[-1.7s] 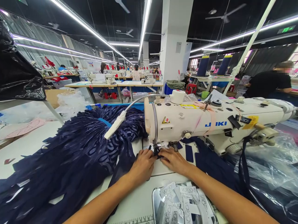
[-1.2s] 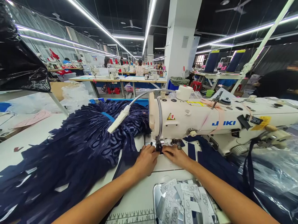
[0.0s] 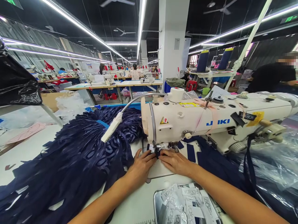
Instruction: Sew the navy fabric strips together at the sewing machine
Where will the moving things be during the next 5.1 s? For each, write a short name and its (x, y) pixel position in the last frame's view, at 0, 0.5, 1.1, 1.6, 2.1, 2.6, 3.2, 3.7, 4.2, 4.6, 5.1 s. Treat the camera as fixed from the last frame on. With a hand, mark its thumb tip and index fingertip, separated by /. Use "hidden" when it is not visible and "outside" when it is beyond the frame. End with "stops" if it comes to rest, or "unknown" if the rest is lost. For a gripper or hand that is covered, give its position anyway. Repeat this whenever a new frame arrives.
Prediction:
navy garment piece with straps: (124, 161) (126, 158) (127, 158) (128, 156) (128, 154) (127, 162) (120, 173) (135, 167) (133, 158) stops
small navy fabric tab: hidden hidden hidden hidden hidden hidden hidden (177, 140) (170, 147) (163, 155) (159, 156)
left hand: (147, 165)/(158, 160) (146, 160)/(157, 156) (146, 157)/(150, 151) (147, 153)/(153, 150) (149, 150)/(152, 151) (151, 161)/(152, 157) (127, 198)/(126, 207) (155, 182)/(157, 192) (157, 163)/(161, 168) (154, 178)/(163, 173) (157, 178)/(162, 172)
right hand: (162, 161)/(158, 160) (163, 160)/(158, 156) (161, 150)/(160, 152) (162, 152)/(160, 153) (163, 153)/(161, 153) (165, 152)/(160, 152) (168, 162)/(163, 163) (179, 145)/(177, 146) (173, 149)/(171, 151) (170, 158)/(168, 160) (164, 158)/(162, 160)

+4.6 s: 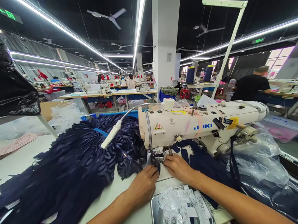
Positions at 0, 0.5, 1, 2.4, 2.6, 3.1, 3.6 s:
small navy fabric tab: (159, 160) (156, 162) (156, 162) (154, 157) stops
left hand: (151, 183)/(160, 177) (154, 183)/(159, 177) (154, 184)/(157, 180) (152, 176)/(159, 168) (153, 173)/(158, 168) (152, 171)/(159, 167) (148, 169)/(156, 165)
right hand: (166, 163)/(164, 165) (161, 164)/(158, 166) (160, 163)/(160, 167) (163, 161)/(155, 161) (164, 160)/(155, 160) (162, 159)/(156, 158) (158, 163)/(155, 160)

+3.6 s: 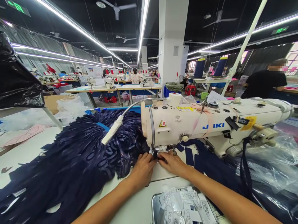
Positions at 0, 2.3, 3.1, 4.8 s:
navy garment piece with straps: (128, 161) (127, 159) (129, 153) (140, 133)
left hand: (150, 167)/(159, 163) (146, 161)/(148, 157) (146, 156)/(152, 152) (136, 139)/(142, 138)

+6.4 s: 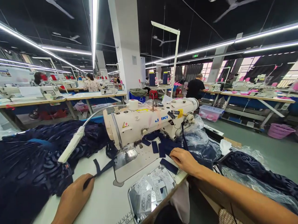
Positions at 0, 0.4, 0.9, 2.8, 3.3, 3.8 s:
tied bundle of navy fabric pieces: (30, 167) (30, 167) (30, 167) outside outside outside
left hand: (91, 180)/(93, 181) (88, 185)/(87, 189) (97, 186)/(93, 193) (21, 208)/outside outside unknown
right hand: (172, 158)/(169, 160) (170, 166)/(167, 167) (143, 202)/(144, 203) unknown

